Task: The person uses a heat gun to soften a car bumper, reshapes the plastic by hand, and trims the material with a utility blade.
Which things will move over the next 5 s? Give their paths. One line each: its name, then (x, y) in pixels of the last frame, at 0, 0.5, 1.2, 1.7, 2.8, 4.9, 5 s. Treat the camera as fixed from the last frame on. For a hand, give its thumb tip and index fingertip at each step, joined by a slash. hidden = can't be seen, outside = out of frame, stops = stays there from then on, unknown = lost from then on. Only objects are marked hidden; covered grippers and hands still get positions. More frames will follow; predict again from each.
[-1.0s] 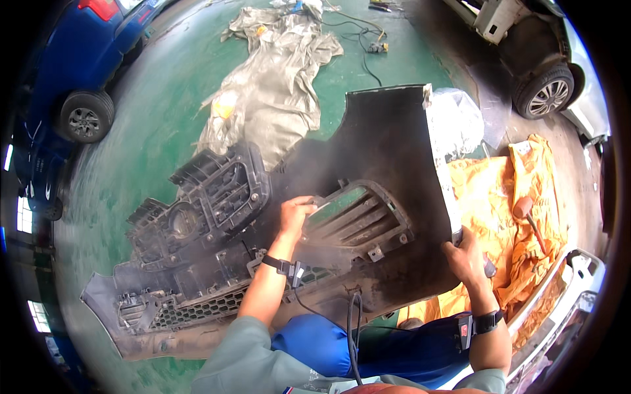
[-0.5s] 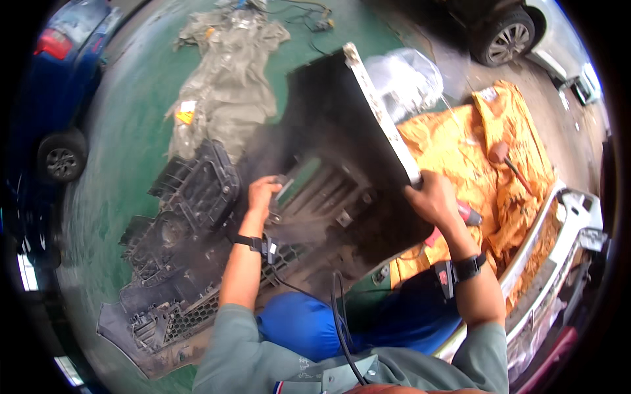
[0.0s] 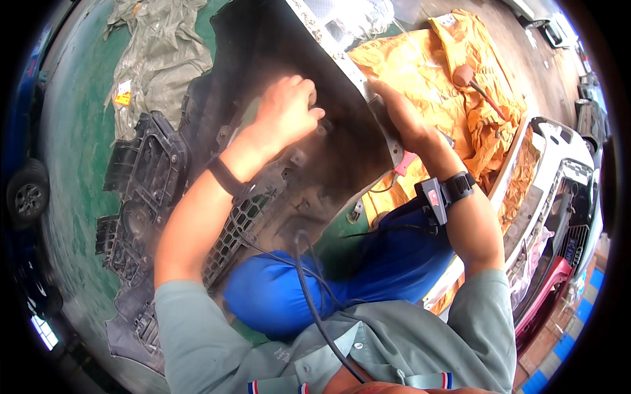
car bumper with black inner side: (251, 182) (253, 180) (250, 172) (247, 178) (252, 176) (226, 181) (228, 181)
left hand: (320, 111)/(303, 103) (337, 114)/(320, 105) (338, 107)/(327, 105) (367, 84)/(368, 113) (369, 85)/(369, 112) (377, 90)/(359, 116) (377, 90)/(359, 116)
right hand: (375, 81)/(356, 97) (372, 78)/(348, 99) (361, 119)/(366, 109) (377, 129)/(390, 136) (388, 142)/(403, 153) (386, 133)/(400, 145) (386, 133)/(400, 145)

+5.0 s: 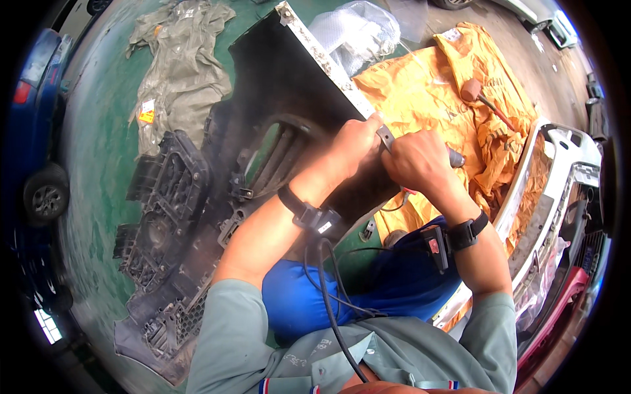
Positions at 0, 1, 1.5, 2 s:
car bumper with black inner side: (246, 197) (271, 196) (264, 198) (244, 209)
left hand: (382, 112)/(366, 137) (384, 122)/(372, 141) (388, 134)/(379, 154) (390, 122)/(387, 136)

